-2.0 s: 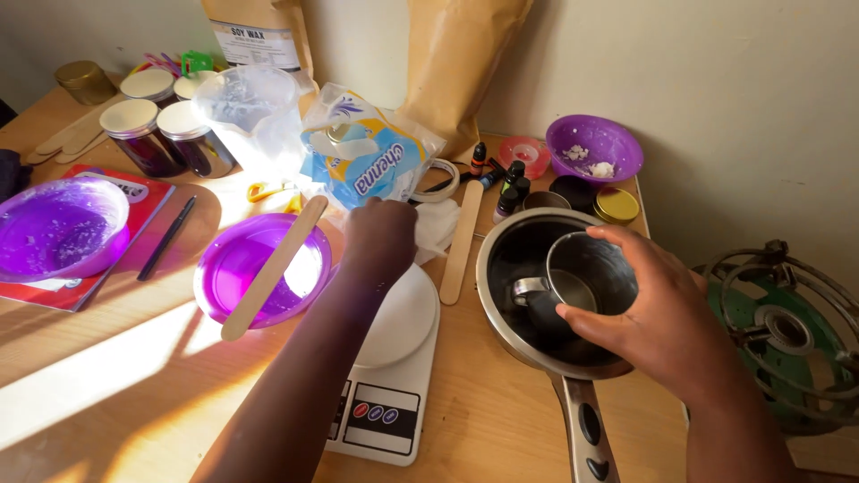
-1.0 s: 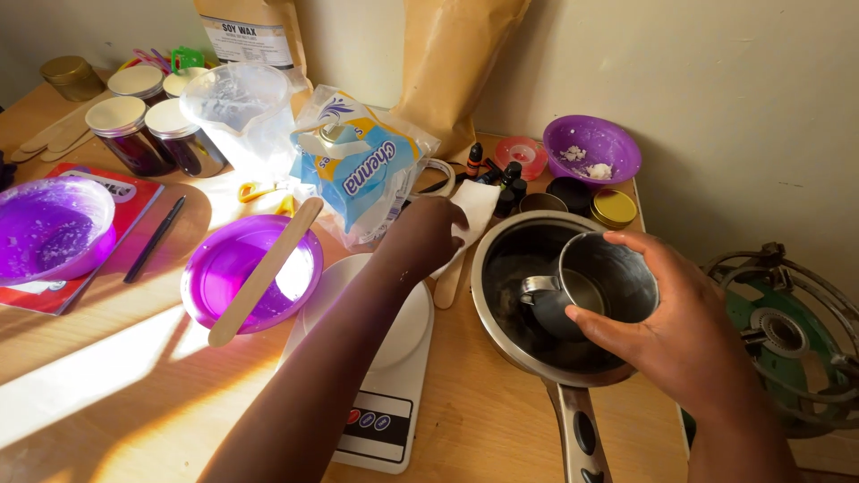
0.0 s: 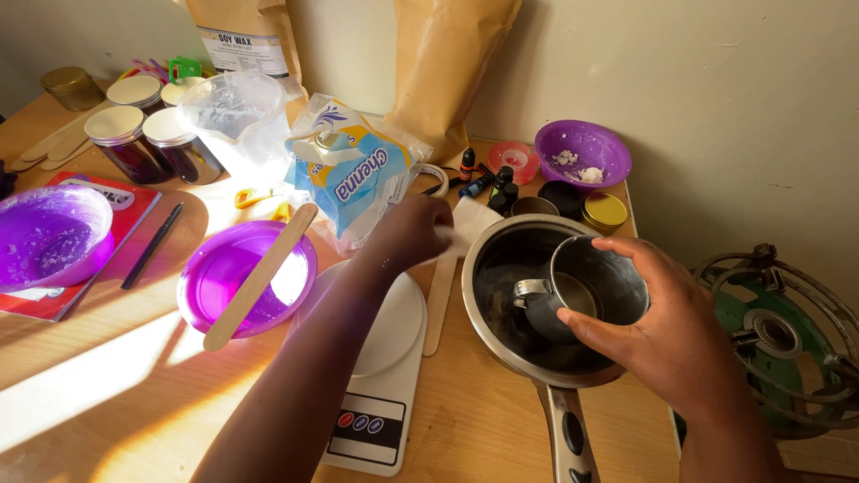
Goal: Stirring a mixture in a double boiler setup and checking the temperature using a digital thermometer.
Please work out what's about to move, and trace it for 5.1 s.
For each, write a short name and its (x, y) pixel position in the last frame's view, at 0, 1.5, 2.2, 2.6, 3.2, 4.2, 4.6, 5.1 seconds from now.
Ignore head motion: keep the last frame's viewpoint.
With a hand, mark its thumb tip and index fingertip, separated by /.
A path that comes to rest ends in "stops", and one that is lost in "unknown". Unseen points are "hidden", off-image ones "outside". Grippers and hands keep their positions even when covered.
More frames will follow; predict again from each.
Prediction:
digital probe thermometer: hidden hidden (496, 194) (491, 126) (494, 128) (575, 235) (552, 235) (548, 268)
white paper tissue: (470, 223) (448, 199) stops
wooden stirring stick: (442, 291) (429, 284) hidden hidden (384, 258) stops
left hand: (436, 236)/(447, 236) (468, 264)/(452, 262) (418, 202)/(431, 194) (423, 178)/(430, 182) (551, 212)/(542, 204) (588, 258)/(576, 242) (579, 263)/(557, 232) (592, 291)/(532, 246)
right hand: (568, 316)/(595, 246) (574, 317)/(606, 242) (581, 319)/(610, 245) (580, 320)/(612, 246) (557, 326)/(634, 214) (554, 333)/(617, 221) stops

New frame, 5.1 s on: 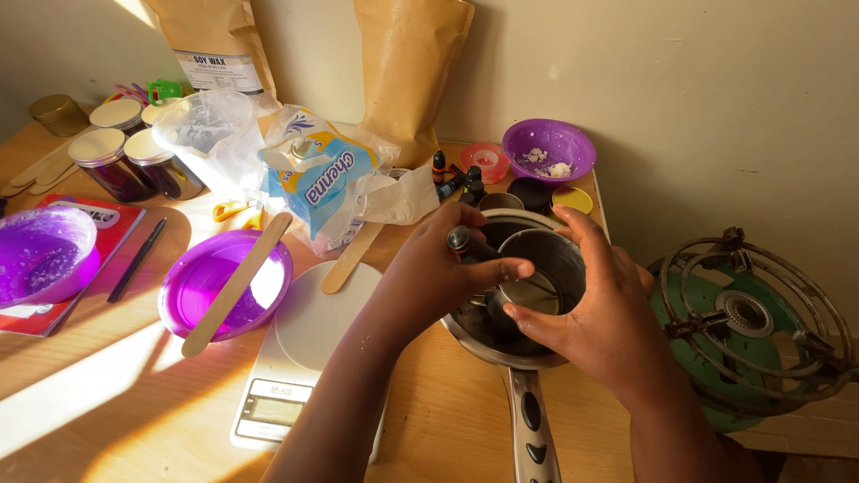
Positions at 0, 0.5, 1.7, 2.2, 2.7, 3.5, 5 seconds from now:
small metal cup: (541, 275) (541, 272) (523, 279) (519, 280) (516, 282) (516, 292) (523, 294)
digital probe thermometer: (472, 248) (477, 259) (483, 305) (484, 315) (484, 314) (529, 274) (610, 244)
left hand: (530, 271)/(482, 235) (501, 296)/(493, 286) (473, 298)/(481, 287) (472, 294)/(480, 300) (465, 301)/(480, 316) (478, 299)/(477, 305) (472, 298)/(478, 307)
right hand: (510, 314)/(558, 213) (512, 311)/(559, 215) (498, 317)/(532, 230) (495, 316)/(522, 232) (491, 316)/(516, 233) (528, 295)/(519, 257) (633, 239)/(641, 195)

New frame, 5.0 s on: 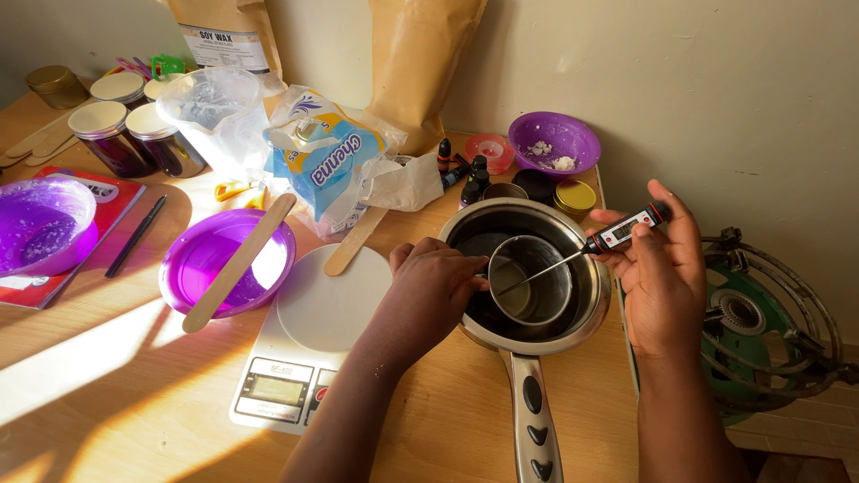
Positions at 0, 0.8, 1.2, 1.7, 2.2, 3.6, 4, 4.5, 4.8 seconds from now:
digital probe thermometer: (617, 233) (606, 233) (606, 233) (609, 234) (609, 233) (605, 232) (604, 232) (592, 234) (593, 233)
left hand: (478, 283)/(483, 292) (475, 274)/(490, 261) (477, 275)/(490, 269) (473, 277)/(487, 281) (470, 280)/(491, 282) (480, 277)/(484, 287) (484, 275)/(485, 282) (492, 272)/(490, 256) (491, 273)/(489, 257)
right hand: (641, 228)/(650, 185) (633, 227)/(637, 183) (631, 226)/(637, 183) (634, 227)/(642, 184) (634, 228)/(642, 185) (630, 227)/(632, 190) (625, 226)/(636, 189) (612, 230)/(624, 189) (612, 229)/(627, 190)

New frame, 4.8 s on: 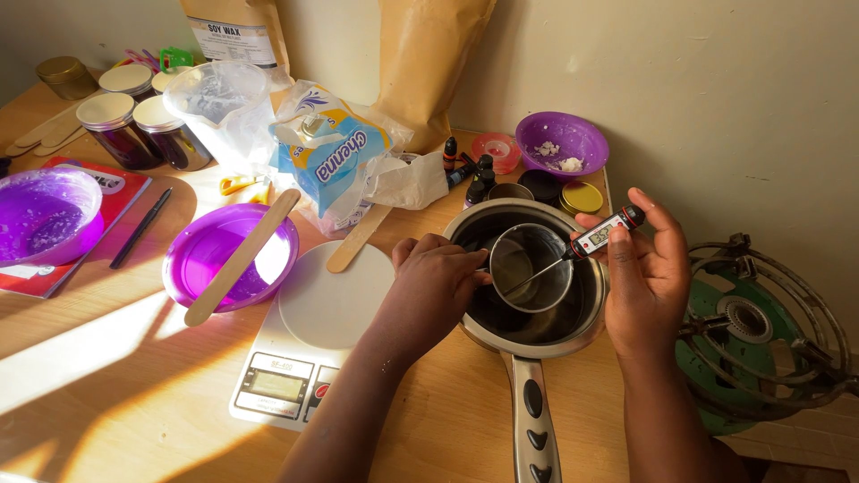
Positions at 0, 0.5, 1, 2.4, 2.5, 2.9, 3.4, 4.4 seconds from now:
digital probe thermometer: (599, 236) (595, 238) (601, 236) (612, 245) stops
left hand: (494, 274)/(493, 257) (495, 274)/(492, 258) (495, 276)/(491, 262) (494, 276)/(492, 262) (468, 280)/(493, 267) (487, 280)/(486, 282) (473, 280)/(490, 277) (474, 284)/(494, 276)
right hand: (618, 233)/(635, 193) (616, 234)/(630, 195) (619, 233)/(635, 194) (633, 241)/(651, 205) stops

